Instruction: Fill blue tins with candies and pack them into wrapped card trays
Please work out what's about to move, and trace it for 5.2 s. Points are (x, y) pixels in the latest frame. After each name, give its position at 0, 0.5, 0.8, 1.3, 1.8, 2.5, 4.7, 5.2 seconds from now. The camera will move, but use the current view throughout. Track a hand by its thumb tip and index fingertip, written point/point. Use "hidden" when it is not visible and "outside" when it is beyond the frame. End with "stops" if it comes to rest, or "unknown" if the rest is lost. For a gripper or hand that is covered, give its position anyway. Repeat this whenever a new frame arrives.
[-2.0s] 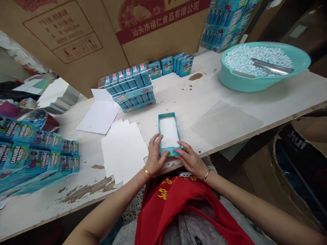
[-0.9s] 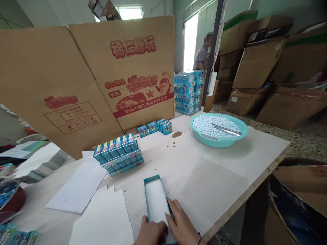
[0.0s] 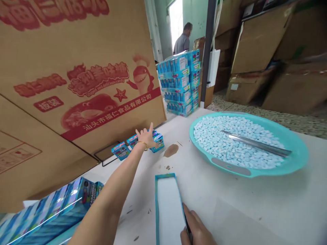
blue card tray: (170, 212) (171, 225) (171, 224) (170, 223) (169, 222) (169, 220) (150, 180) (150, 180)
bunch of three blue tins: (156, 141) (164, 187) (173, 195) (160, 152) stops
pair of blue tins: (127, 147) (127, 147) (127, 147) (127, 147) (135, 148) (140, 144) (150, 172) (150, 172)
teal basin of candies: (244, 143) (244, 143) (244, 143) (244, 143) (244, 143) (244, 143) (240, 129) (238, 191)
left hand: (158, 145)/(151, 123) (163, 210)/(160, 154) (169, 219)/(176, 162) (151, 159)/(144, 136) (133, 153)/(130, 149) (145, 149)/(136, 136) (245, 158)/(244, 158) outside

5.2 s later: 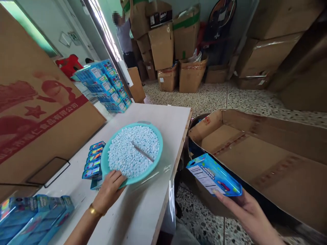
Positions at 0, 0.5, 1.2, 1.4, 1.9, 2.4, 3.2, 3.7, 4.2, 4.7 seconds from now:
teal basin of candies: (132, 153) (127, 177) stops
long metal scoop: (143, 152) (143, 152) (100, 183) (110, 181) (126, 173) (112, 165) (105, 168) (129, 174) (115, 165) (114, 158)
blue tin with round opening: (214, 176) (184, 196) (169, 181) (152, 168) (147, 160) (138, 160) (139, 154) (142, 151) (136, 159) (135, 161)
left hand: (126, 181)/(128, 181) (133, 179)/(127, 186) (91, 192)/(92, 191) (104, 191)/(106, 189) (126, 176)/(127, 172) (98, 177)/(103, 171) (97, 172)/(100, 173) (129, 176)/(132, 171) (98, 175)/(103, 169) (92, 166)/(93, 169)
right hand: (216, 193)/(214, 180) (195, 206)/(177, 189) (172, 178)/(162, 159) (151, 163)/(150, 149) (146, 160)/(150, 149) (136, 165)/(135, 155) (139, 160)/(143, 148) (141, 153)/(148, 143) (136, 165)/(134, 155) (135, 166)/(135, 156)

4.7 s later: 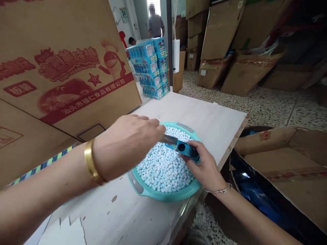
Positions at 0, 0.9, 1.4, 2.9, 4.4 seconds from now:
long metal scoop: (166, 139) (159, 158) (163, 144) (159, 144) (156, 147)
blue tin with round opening: (185, 149) (190, 143) (182, 151) (184, 147) (180, 150)
left hand: (151, 139)/(150, 143) (153, 161)/(155, 158) (154, 146)/(156, 144) (150, 151)/(150, 148) (149, 153)/(149, 154)
right hand: (184, 155)/(185, 144) (189, 147)/(198, 138) (182, 156)/(180, 145) (183, 151)/(185, 141) (180, 155)/(181, 146)

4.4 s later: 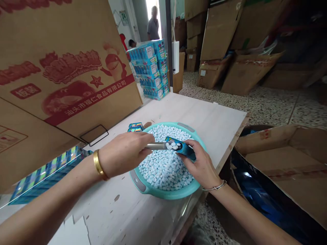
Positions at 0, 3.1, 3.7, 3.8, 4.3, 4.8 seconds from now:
long metal scoop: (157, 146) (166, 160) stops
blue tin with round opening: (181, 148) outside outside outside outside outside
right hand: (181, 153)/(182, 144) outside outside outside outside outside

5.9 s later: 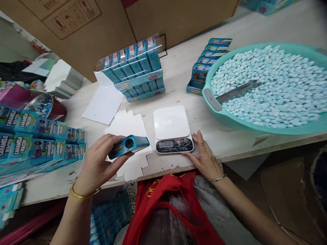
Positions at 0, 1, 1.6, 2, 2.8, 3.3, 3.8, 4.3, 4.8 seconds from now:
blue tin with round opening: (129, 146) (170, 116) (169, 118) (169, 118) (170, 118) (162, 121) (169, 117) stops
few pale blue candies: hidden hidden hidden hidden hidden (182, 128) (193, 132) (199, 139) hidden
left hand: (131, 153)/(128, 140) (175, 121)/(171, 110) (123, 138)/(122, 134) (121, 151)/(120, 147) (164, 126)/(173, 120) (158, 131)/(168, 126) (168, 124)/(164, 116) (141, 125)/(138, 117) (125, 146)/(125, 143)

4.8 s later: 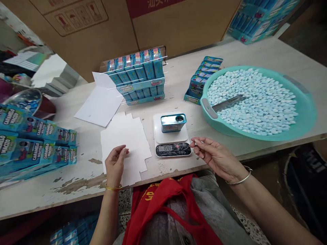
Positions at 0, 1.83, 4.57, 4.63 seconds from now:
blue tin with round opening: (173, 122) (150, 113) hidden hidden
left hand: (125, 149)/(125, 146) (150, 120)/(144, 108) outside outside

